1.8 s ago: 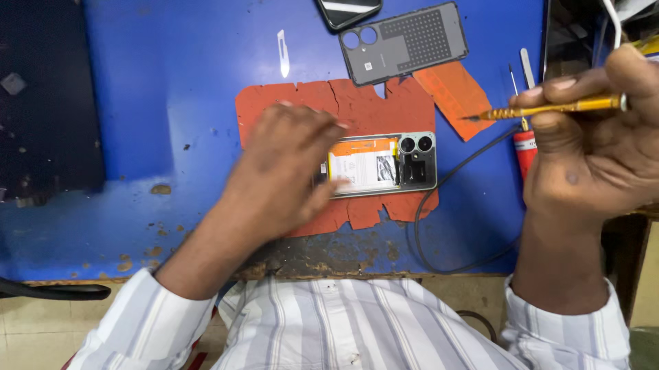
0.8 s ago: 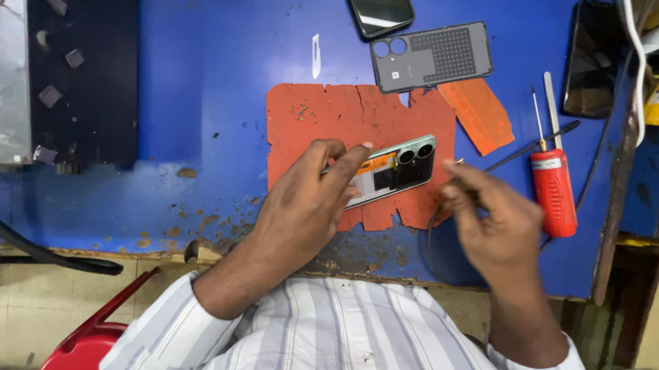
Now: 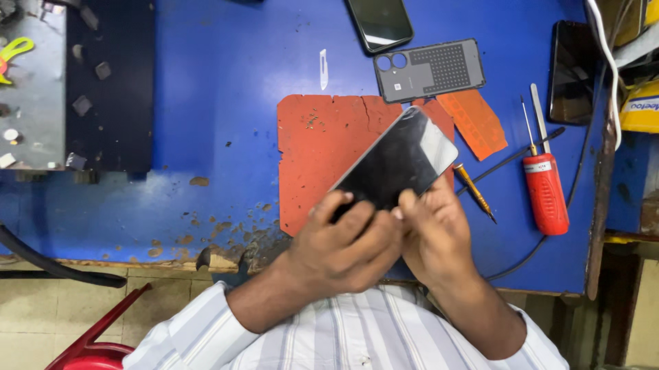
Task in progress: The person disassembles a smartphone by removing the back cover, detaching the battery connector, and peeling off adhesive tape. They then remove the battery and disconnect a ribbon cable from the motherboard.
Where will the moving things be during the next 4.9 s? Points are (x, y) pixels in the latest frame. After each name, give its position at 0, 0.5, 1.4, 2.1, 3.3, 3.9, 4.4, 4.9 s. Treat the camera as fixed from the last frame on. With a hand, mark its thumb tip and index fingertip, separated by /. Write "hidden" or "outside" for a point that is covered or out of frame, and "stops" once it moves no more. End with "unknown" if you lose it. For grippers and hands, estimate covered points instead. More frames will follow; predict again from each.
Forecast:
smartphone with exposed battery: (391, 173) (407, 208) (252, 221) (101, 281) (97, 253) (138, 272) (292, 232) (423, 201)
pale green phone frame with camera lenses: (398, 202) (403, 210) (235, 237) (100, 283) (89, 261) (119, 292) (290, 186) (388, 203)
SIM card tray: hidden hidden hidden hidden hidden hidden (239, 194) (378, 160)
left hand: (389, 228)/(397, 219) (348, 194)/(346, 184) outside outside outside outside (240, 202)/(243, 196) (377, 162)/(383, 155)
right hand: (405, 192)/(408, 145) (414, 182)/(384, 150) (250, 219)/(236, 149) (74, 260)/(84, 240) (74, 236)/(75, 195) (138, 266)/(137, 199) (307, 240)/(330, 185) (426, 199)/(447, 145)

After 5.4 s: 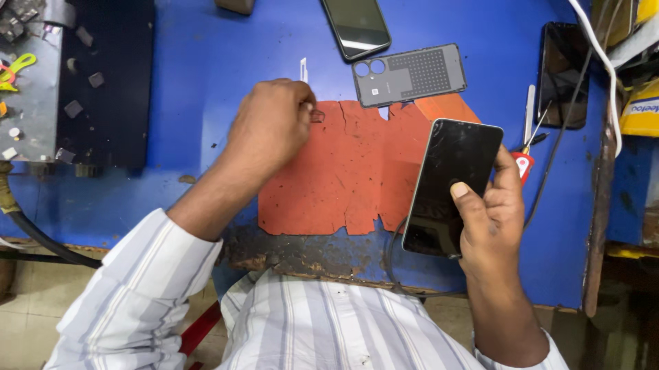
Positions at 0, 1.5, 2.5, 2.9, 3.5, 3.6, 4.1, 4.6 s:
smartphone with exposed battery: (451, 188) (327, 159) (327, 164) (328, 166) (324, 164) (325, 166) (331, 177) (341, 186)
pale green phone frame with camera lenses: (419, 185) (331, 157) (333, 162) (332, 159) (331, 149) (332, 150) (338, 154) (347, 165)
left hand: (305, 106)/(308, 105) (324, 143)/(285, 107) (334, 155)/(292, 118) (348, 167)/(297, 125) (340, 175)/(305, 130) (344, 178)/(306, 130) (374, 192)/(322, 142) (384, 196)/(335, 152)
right hand: (454, 184)/(481, 138) (379, 209)/(407, 162) (385, 212)/(394, 176) (381, 206)/(390, 175) (355, 179)/(369, 139) (352, 178)/(370, 137) (338, 170)/(370, 127) (365, 169)/(392, 120)

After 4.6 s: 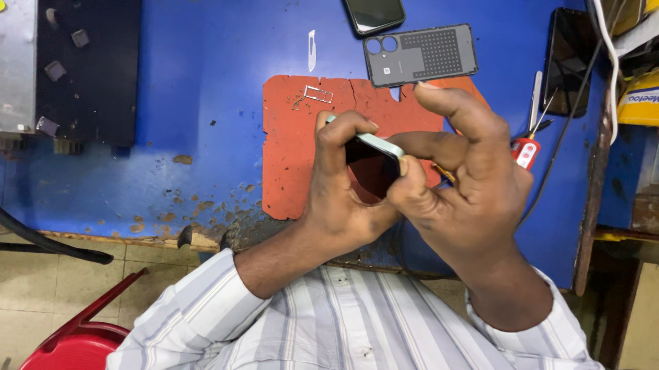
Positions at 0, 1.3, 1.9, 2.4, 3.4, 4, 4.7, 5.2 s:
smartphone with exposed battery: (371, 166) (393, 163) (375, 166) (342, 163) (349, 166) (371, 192) (359, 183) (356, 179)
pale green phone frame with camera lenses: (379, 144) (412, 161) (375, 166) (344, 161) (349, 152) (375, 184) (359, 183) (356, 179)
left hand: (409, 179)/(366, 130) (421, 183)/(452, 148) (323, 126)/(326, 102) (327, 134)/(303, 132) (361, 171)/(343, 140) (382, 189)/(371, 151) (336, 223)/(346, 148) (335, 218)/(340, 164)
right hand: (402, 148)/(439, 95) (446, 147)/(456, 97) (455, 205)/(484, 188) (400, 201)/(423, 191) (350, 160)/(379, 131) (391, 185)/(409, 145) (420, 176)/(409, 174) (394, 221)/(390, 174)

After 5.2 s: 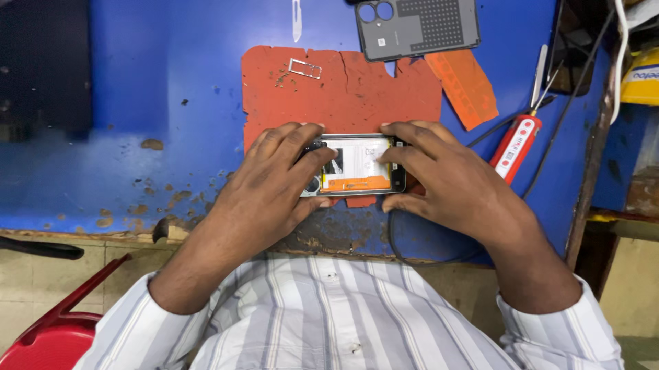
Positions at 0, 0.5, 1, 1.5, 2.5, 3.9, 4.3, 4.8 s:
smartphone with exposed battery: (348, 165) (355, 163) (352, 160) (349, 157) (349, 157) (338, 162) (333, 163) (326, 163)
pale green phone frame with camera lenses: (348, 165) (355, 163) (352, 160) (349, 157) (349, 157) (337, 162) (333, 163) (325, 163)
left hand: (326, 208)/(331, 150) (334, 204)/(349, 129) (341, 192)/(348, 129) (340, 196)/(345, 121) (343, 196)/(341, 122) (334, 204)/(337, 121) (309, 208)/(306, 125) (304, 210)/(307, 134)
right hand: (389, 209)/(385, 159) (389, 203)/(404, 131) (392, 163)/(421, 148) (386, 153)/(420, 159) (388, 168)/(418, 164) (364, 202)/(364, 138) (363, 208)/(365, 133) (324, 232)/(321, 172)

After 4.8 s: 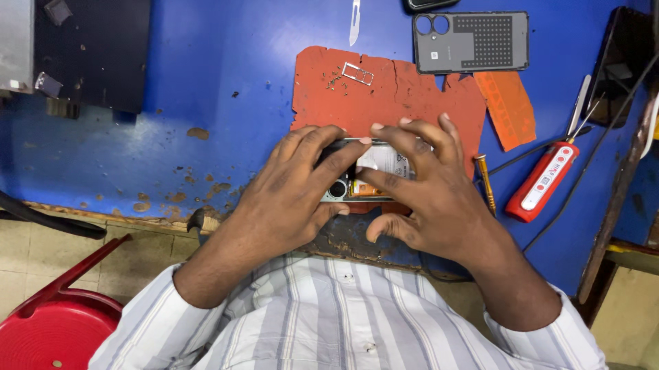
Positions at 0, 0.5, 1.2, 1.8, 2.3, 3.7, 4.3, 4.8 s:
smartphone with exposed battery: (373, 171) (369, 172) (363, 171) (369, 169) (369, 169) (369, 165) (373, 165) (427, 125)
pale green phone frame with camera lenses: (373, 171) (371, 172) (366, 169) (371, 166) (267, 52) (236, 53) (241, 49) (239, 35)
small piece of clear tape: hidden hidden hidden hidden (339, 159) (339, 159) (339, 159) (412, 100)
left hand: (343, 215)/(362, 141) (341, 214)/(339, 164) (337, 212)/(330, 163) (338, 212)/(327, 159) (270, 104)/(220, 69) (248, 91)/(195, 39) (239, 77)/(210, 37) (294, 128)/(279, 78)
right hand: (365, 240)/(365, 179) (377, 181)/(364, 172) (361, 184)/(356, 179) (406, 152)/(400, 151) (410, 193)/(423, 154) (385, 209)/(398, 152) (384, 207)/(406, 155) (414, 179)/(493, 135)

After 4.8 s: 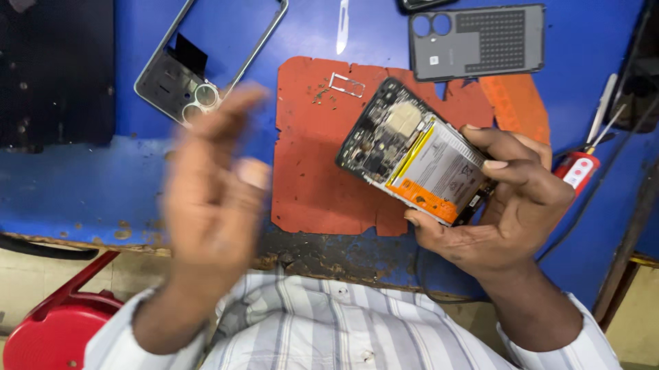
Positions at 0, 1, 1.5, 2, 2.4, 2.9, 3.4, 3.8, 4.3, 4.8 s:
smartphone with exposed battery: (418, 154) (387, 198) (390, 202) (392, 204) (391, 204) (385, 203) (383, 204) (383, 200) (389, 203) (390, 203)
small piece of clear tape: (405, 119) (407, 164) (420, 171) (423, 173) (423, 171) (482, 140) (451, 129) stops
left hand: (263, 167)/(247, 108) (382, 212)/(395, 181) (387, 218)/(394, 192) (390, 218)/(397, 194) (384, 217)/(398, 187) (381, 212)/(394, 183) (378, 212)/(393, 181) (379, 212)/(395, 183) (384, 216)/(392, 192) (386, 216)/(394, 190)
right hand: (407, 208)/(496, 166) (436, 182)/(451, 164) (419, 182)/(447, 162) (425, 182)/(451, 178) (431, 186)/(449, 171) (506, 149)/(519, 136) (495, 132)/(500, 123) (459, 179)/(468, 170) (425, 193)/(431, 180) (424, 192)/(434, 182)

